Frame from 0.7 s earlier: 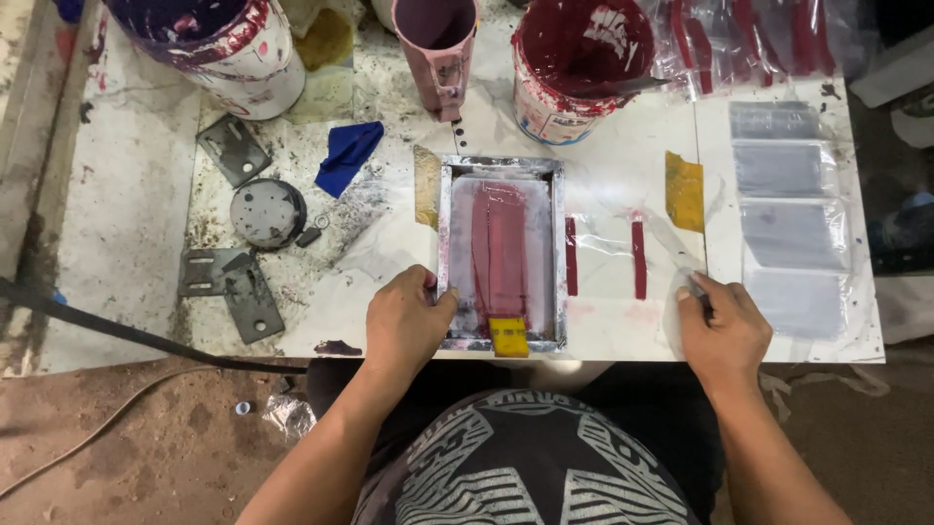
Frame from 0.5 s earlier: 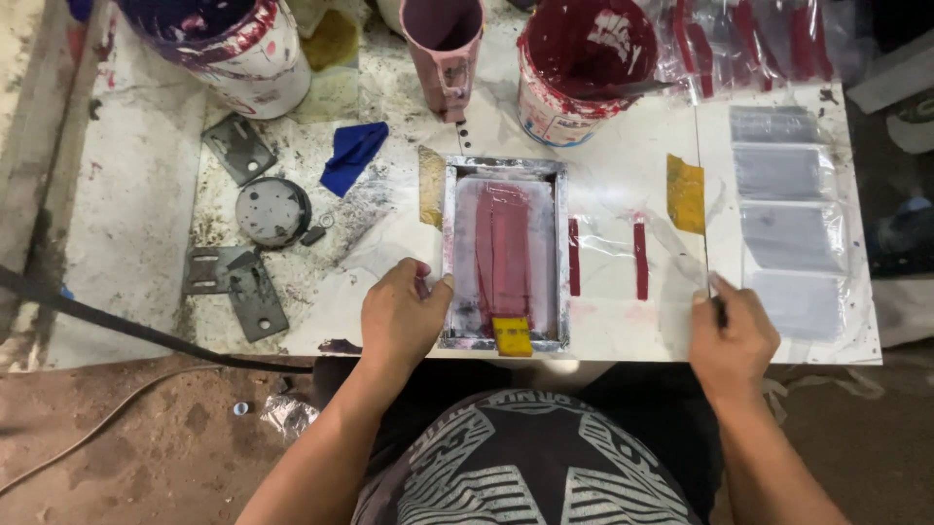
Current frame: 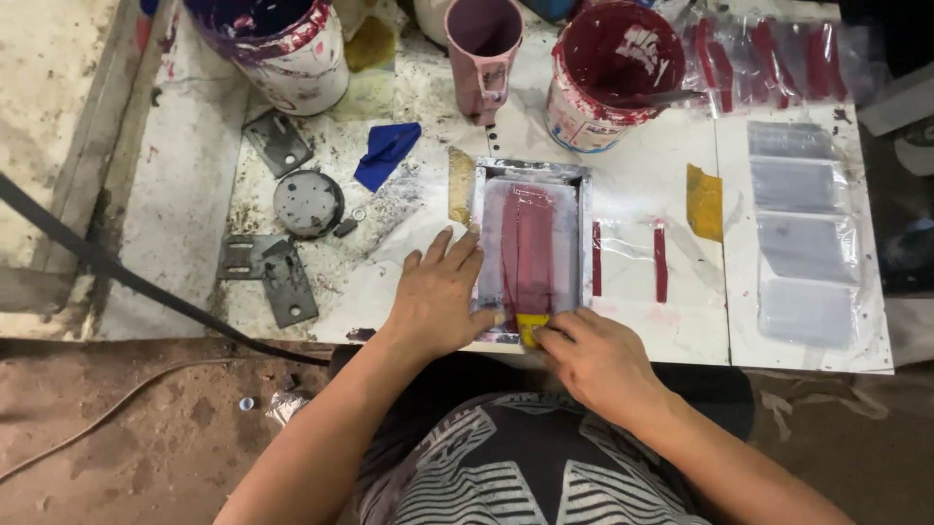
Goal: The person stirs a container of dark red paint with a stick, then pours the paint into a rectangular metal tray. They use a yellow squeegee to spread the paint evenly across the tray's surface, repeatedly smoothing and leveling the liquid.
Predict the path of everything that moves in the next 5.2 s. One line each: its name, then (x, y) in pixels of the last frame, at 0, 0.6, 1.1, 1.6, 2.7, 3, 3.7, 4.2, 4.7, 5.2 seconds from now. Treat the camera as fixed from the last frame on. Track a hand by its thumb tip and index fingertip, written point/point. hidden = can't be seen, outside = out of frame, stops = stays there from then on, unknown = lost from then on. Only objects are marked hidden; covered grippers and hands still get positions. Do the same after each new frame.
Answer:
yellow squeegee: (531, 328) (535, 314) (531, 199) (523, 202) (537, 259) (531, 190) (522, 321) (528, 202) (518, 251) (516, 321)
left hand: (501, 318)/(479, 254) (484, 349)/(475, 261) stops
right hand: (557, 351)/(542, 339) (542, 325)/(550, 321) (538, 207)/(537, 196) (536, 208)/(532, 203) (555, 258)/(552, 246) (546, 194)/(542, 182) (544, 331)/(539, 328) (534, 209)/(535, 195) (527, 262)/(525, 259) (528, 337)/(530, 337)

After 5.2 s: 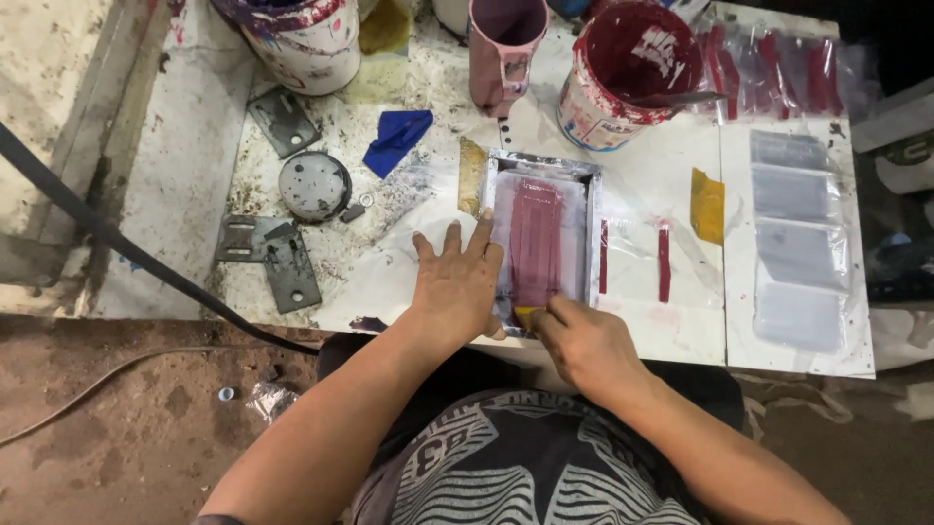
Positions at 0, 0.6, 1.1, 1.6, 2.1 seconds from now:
yellow squeegee: (525, 314) (538, 193) (534, 269) (537, 289) (528, 226)
right hand: (539, 330)/(540, 329) (546, 199)/(548, 189) (547, 285)/(545, 281) (559, 289)/(552, 283) (541, 234)/(543, 234)

